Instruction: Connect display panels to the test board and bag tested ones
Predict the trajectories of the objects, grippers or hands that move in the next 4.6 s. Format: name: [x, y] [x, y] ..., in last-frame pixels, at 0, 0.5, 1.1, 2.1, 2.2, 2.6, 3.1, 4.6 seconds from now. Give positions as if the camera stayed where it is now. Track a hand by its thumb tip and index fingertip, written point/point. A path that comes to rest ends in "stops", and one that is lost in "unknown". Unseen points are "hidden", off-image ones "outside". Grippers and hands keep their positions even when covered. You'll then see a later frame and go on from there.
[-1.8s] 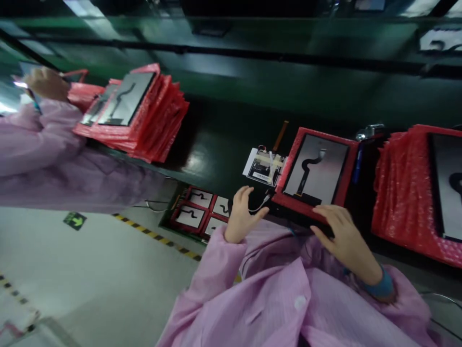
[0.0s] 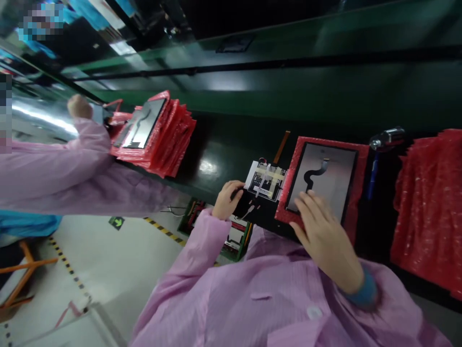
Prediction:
orange flex ribbon cable: [282, 147] [282, 147] [282, 147] [282, 147] [282, 147] [282, 147] [277, 147] [297, 164]
left hand: [243, 191]/[246, 185] [254, 188]/[257, 168] [213, 204]/[219, 203] [228, 221]/[228, 216] [220, 207]/[223, 203] [279, 151]/[274, 150] [281, 126]/[281, 135] [295, 168]/[285, 174]
right hand: [294, 223]/[295, 200] [276, 198]/[279, 188] [278, 204]/[279, 198] [270, 207]/[263, 198] [290, 187]/[290, 176] [314, 164]/[315, 169] [302, 169]/[302, 179] [300, 169]/[298, 175]

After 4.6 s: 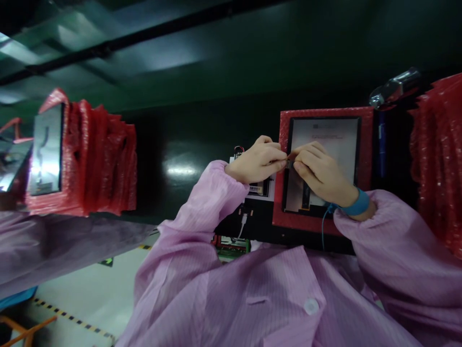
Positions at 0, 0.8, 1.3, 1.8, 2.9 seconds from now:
left hand: [287, 162]/[276, 172] [287, 164]/[276, 173] [287, 163]/[277, 173] [287, 163]/[277, 174] [291, 164]/[287, 163]

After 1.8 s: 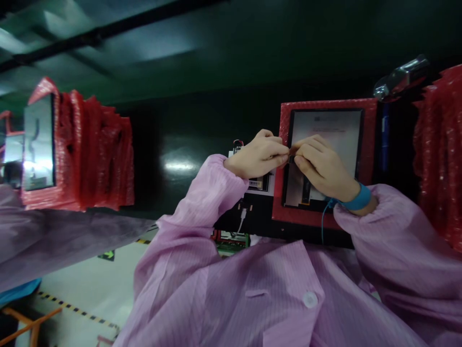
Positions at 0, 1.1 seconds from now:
left hand: [287, 157]/[277, 168] [292, 158]/[288, 157]

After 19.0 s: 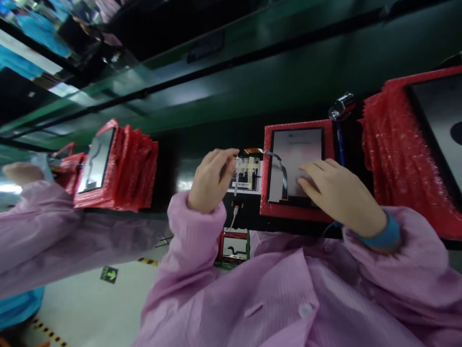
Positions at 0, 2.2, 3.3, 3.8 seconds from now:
display panel with black flex cable: [296, 167] [272, 164] [294, 165] [294, 165]
red bubble-wrap bag: [298, 172] [272, 161] [294, 168] [294, 168]
orange flex ribbon cable: [251, 150] [251, 150] [262, 159] [262, 160]
left hand: [236, 159]/[239, 151] [263, 205]/[271, 193] [264, 159]/[260, 167] [264, 160]/[261, 168]
right hand: [301, 177]/[298, 175] [273, 202]/[271, 176] [266, 164]/[265, 170] [263, 165]/[268, 171]

